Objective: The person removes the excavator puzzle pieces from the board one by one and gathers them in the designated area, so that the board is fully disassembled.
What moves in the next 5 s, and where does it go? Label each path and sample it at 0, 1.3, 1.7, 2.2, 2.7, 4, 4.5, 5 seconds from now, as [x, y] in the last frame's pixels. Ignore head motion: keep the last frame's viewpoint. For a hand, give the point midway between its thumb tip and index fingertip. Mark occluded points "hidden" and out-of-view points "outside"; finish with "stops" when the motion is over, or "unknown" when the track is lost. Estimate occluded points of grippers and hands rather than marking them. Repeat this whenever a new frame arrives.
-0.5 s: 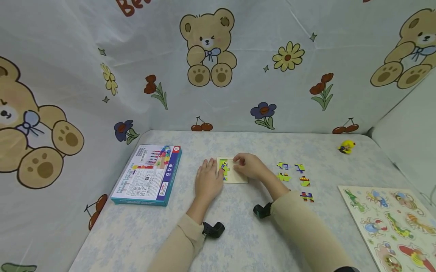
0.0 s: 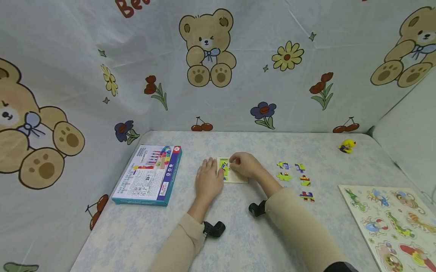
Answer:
green corner puzzle piece: [223, 162] [222, 161] [225, 159] [241, 156] [263, 159] hidden [268, 163] [268, 163]
right hand: [233, 164] [228, 163] [228, 157] [245, 155] [267, 158] [249, 161] [231, 167] [228, 169]

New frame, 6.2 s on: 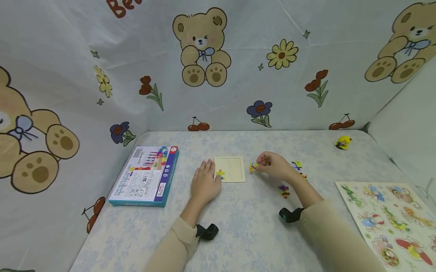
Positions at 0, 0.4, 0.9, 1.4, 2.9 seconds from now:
yellow-orange and green puzzle piece: [253, 168] [263, 173] [264, 174] hidden hidden
yellow-green and blue puzzle piece: [221, 175] [221, 175] [221, 175] [221, 175] [232, 169]
right hand: [260, 167] [270, 172] [271, 173] [252, 167] [235, 168]

